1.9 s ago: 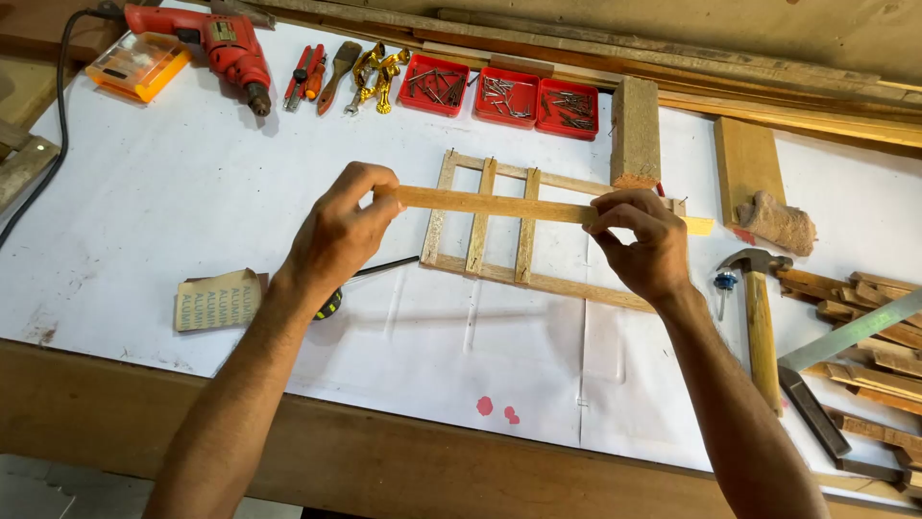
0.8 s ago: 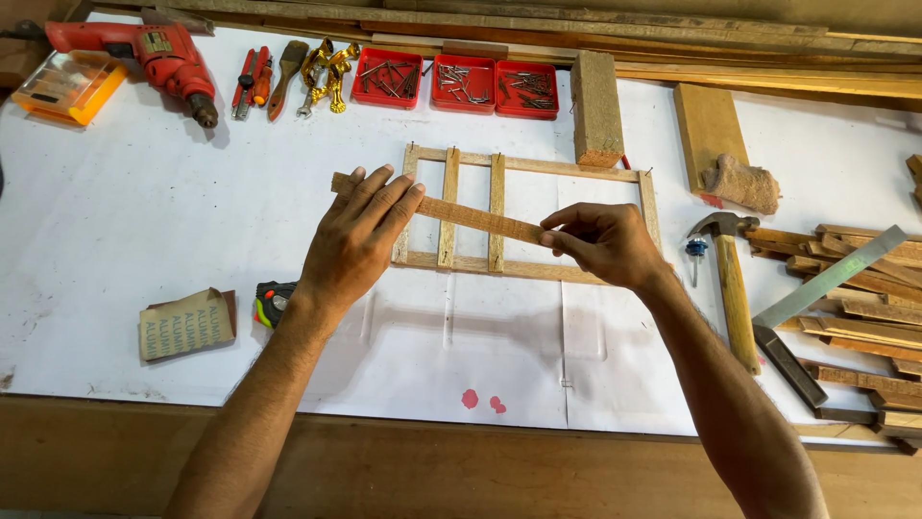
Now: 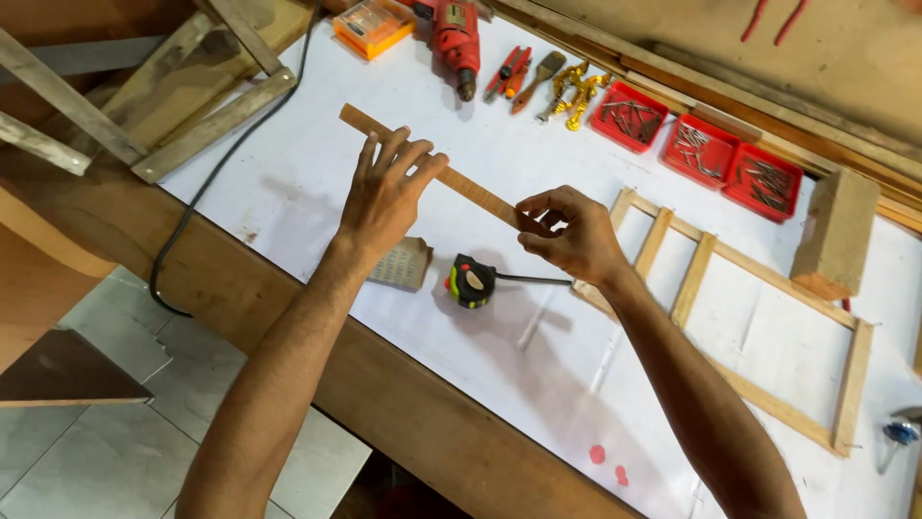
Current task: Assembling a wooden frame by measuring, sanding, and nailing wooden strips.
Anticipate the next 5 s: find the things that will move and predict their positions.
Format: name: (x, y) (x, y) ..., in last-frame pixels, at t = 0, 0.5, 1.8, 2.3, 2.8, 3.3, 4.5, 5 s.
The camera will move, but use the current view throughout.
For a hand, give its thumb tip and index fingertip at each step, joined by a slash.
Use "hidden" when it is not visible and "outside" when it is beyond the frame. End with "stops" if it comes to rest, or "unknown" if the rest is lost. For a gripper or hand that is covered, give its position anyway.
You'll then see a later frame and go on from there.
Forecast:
long thin wooden strip: (448, 176) (433, 201) (438, 184) stops
left hand: (415, 175)/(439, 160) (394, 166)/(411, 165) (536, 172)/(553, 139) (736, 262)/(748, 243) outside outside outside outside
right hand: (523, 237)/(523, 212) (480, 210)/(477, 197) (610, 228)/(621, 196) (814, 357)/(844, 328) outside outside outside outside

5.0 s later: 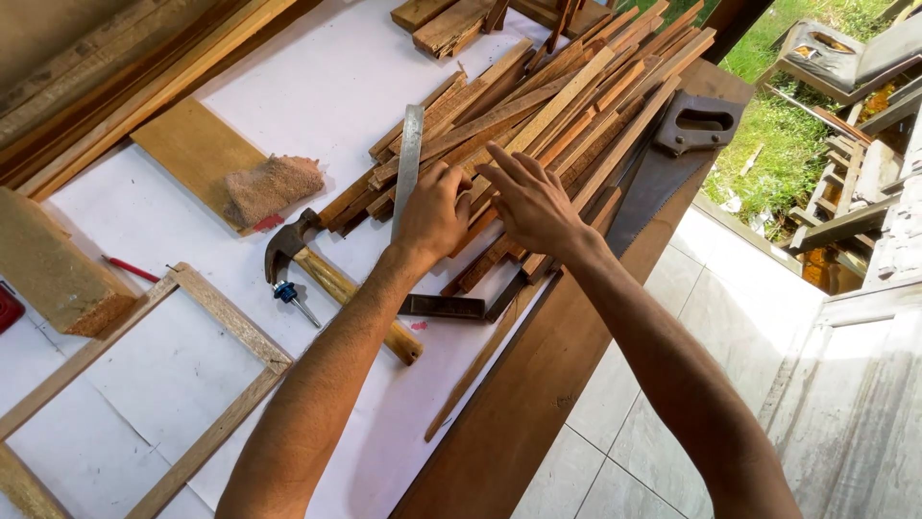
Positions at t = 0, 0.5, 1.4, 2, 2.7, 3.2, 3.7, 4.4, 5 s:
short brown wooden strip: hidden hidden (424, 163) (182, 420) outside outside outside outside outside
pale yellow wooden slat: (545, 118) (537, 139) (569, 160) stops
left hand: (469, 199)/(467, 186) (468, 173)/(452, 167) (374, 241)/(340, 222) outside outside outside outside outside outside
right hand: (492, 200)/(478, 167) (510, 214)/(491, 174) (453, 252)/(446, 206) (248, 392)/(201, 388) outside outside outside outside outside

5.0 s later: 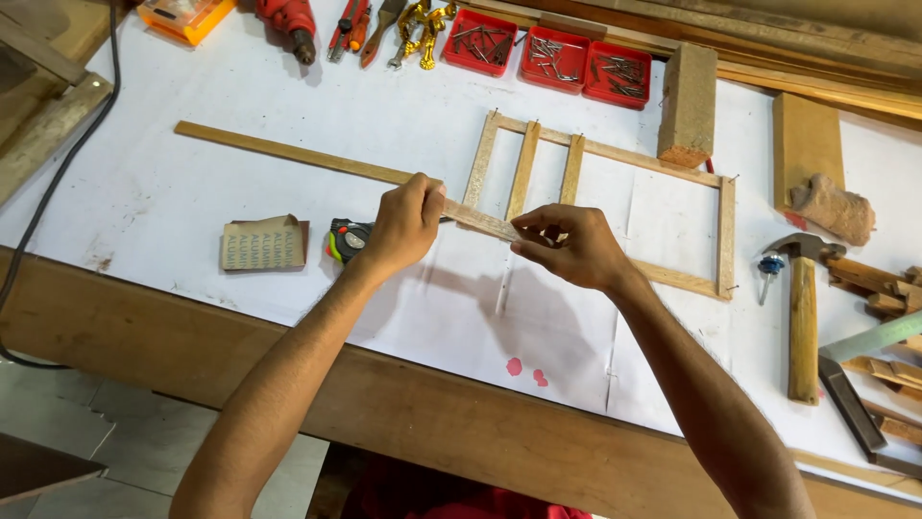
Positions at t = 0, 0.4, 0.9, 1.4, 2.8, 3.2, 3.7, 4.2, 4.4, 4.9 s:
short brown wooden strip: (487, 223) (438, 197) (471, 176) (595, 200) (735, 308) stops
black and green tape measure: (347, 241) (347, 241) (347, 241) (347, 241) (347, 241) (347, 241) (331, 254) (317, 251) (334, 247) (479, 237)
left hand: (442, 188)/(434, 200) (371, 149)/(371, 183) (456, 150)/(466, 133) (603, 141)/(617, 140) (719, 241)/(721, 216) (540, 198)/(535, 175) (344, 291)/(325, 217) (333, 297)/(314, 212) (337, 294)/(330, 207) (473, 264)/(469, 213)
right hand: (517, 246)/(517, 227) (456, 228)/(457, 208) (479, 179)/(452, 193) (600, 216)/(593, 210) (738, 254)/(747, 253) (567, 212)/(575, 206) (365, 263)/(356, 216) (333, 294)/(310, 224) (344, 295)/(333, 222) (477, 288)/(478, 217)

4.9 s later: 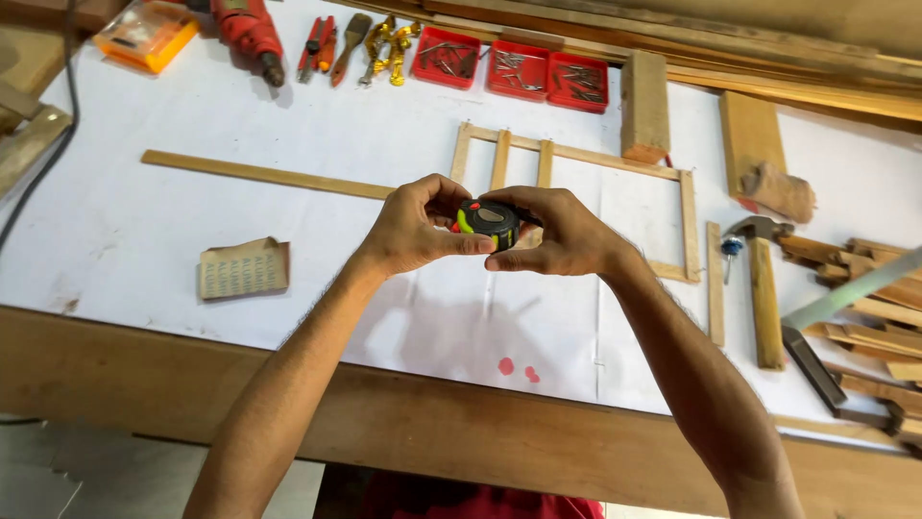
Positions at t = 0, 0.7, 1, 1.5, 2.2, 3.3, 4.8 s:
long thin wooden strip: (281, 177) (281, 177) (281, 177) (281, 177) (281, 177) (281, 177) (290, 114)
black and green tape measure: (487, 223) (638, 217) (621, 210) (615, 206) (591, 202) (337, 272) (344, 271)
left hand: (485, 248)/(471, 205) (546, 193)/(536, 191) (517, 191)/(507, 190) (515, 184)/(504, 184) (526, 188)/(518, 185) (304, 240)/(301, 227) (305, 131)/(284, 112)
right hand: (491, 271)/(483, 206) (621, 235)/(615, 203) (595, 221)/(601, 202) (595, 215)/(597, 197) (571, 213)/(581, 177) (318, 268)/(317, 224) (372, 138)/(366, 126)

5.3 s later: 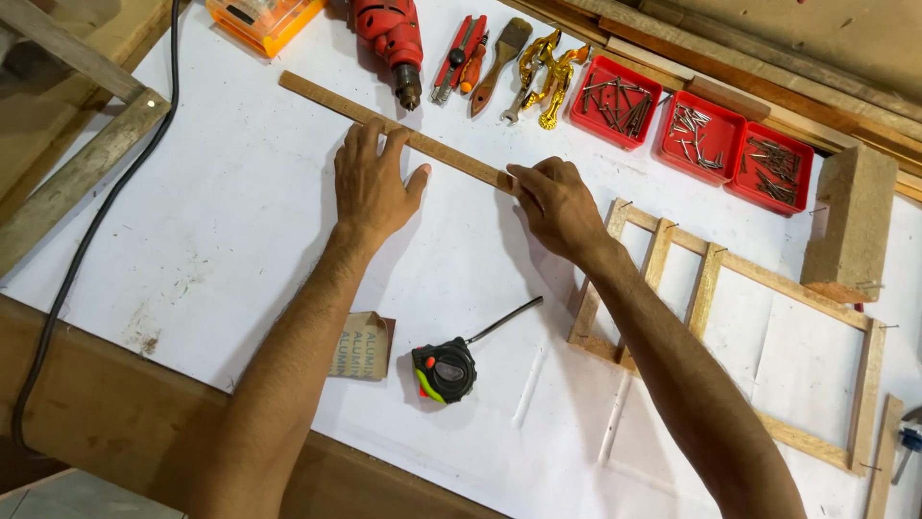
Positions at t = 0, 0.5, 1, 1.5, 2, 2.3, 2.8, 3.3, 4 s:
long thin wooden strip: (411, 137) (422, 158) stops
ladder-like wooden frame: (732, 332) (732, 332) (732, 332) (732, 332) (717, 339) (707, 337) (662, 347) (658, 329) (586, 281)
left hand: (426, 175)/(406, 137) (409, 289)/(391, 241) (496, 366)/(489, 317) (709, 388)/(705, 340) (699, 350)/(702, 306) (677, 342)/(685, 300) (625, 351)/(631, 301) (618, 329)/(621, 286) (548, 284)/(548, 251)
right hand: (513, 195)/(508, 172) (466, 386)/(451, 312) (517, 435)/(512, 354) (795, 423)/(816, 387) (839, 426)/(859, 411) (833, 425)/(847, 402) (799, 428)/(809, 409) (789, 414)/(802, 394) (708, 350)/(721, 334)

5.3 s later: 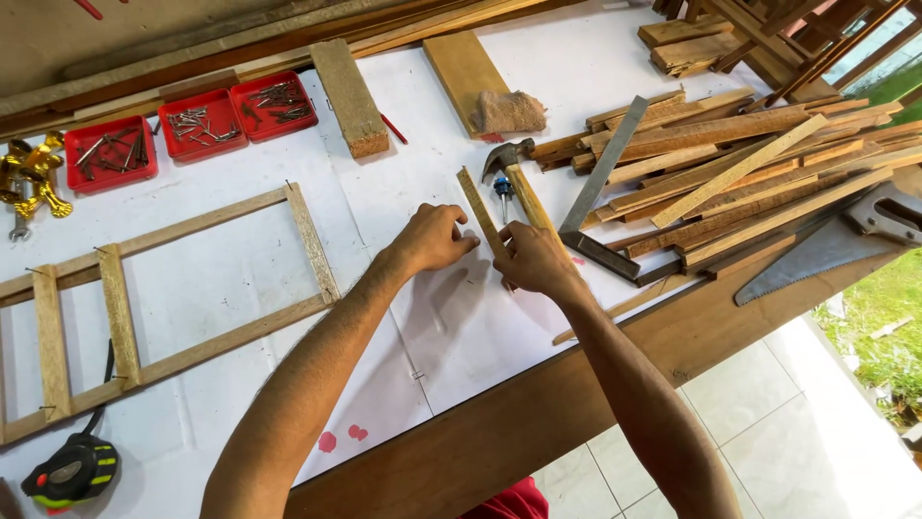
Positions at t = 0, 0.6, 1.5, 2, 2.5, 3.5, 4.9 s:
short brown wooden strip: (486, 225) (421, 206) (356, 222) (397, 157) (248, 216) (82, 300) (184, 228)
claw hammer with wooden handle: (530, 203) (530, 203) (530, 203) (524, 207) (463, 197) (299, 258) (332, 272)
left hand: (475, 242)/(462, 224) (420, 214)/(414, 197) (363, 175)/(381, 175) (413, 156)/(421, 156) (306, 193)/(300, 204) (158, 267)/(125, 273) (47, 165)/(95, 171)
right hand: (500, 259)/(501, 245) (438, 265)/(427, 245) (401, 267)/(403, 258) (518, 209)/(533, 178) (433, 146)/(434, 156) (268, 193)/(261, 196) (267, 261)/(289, 224)

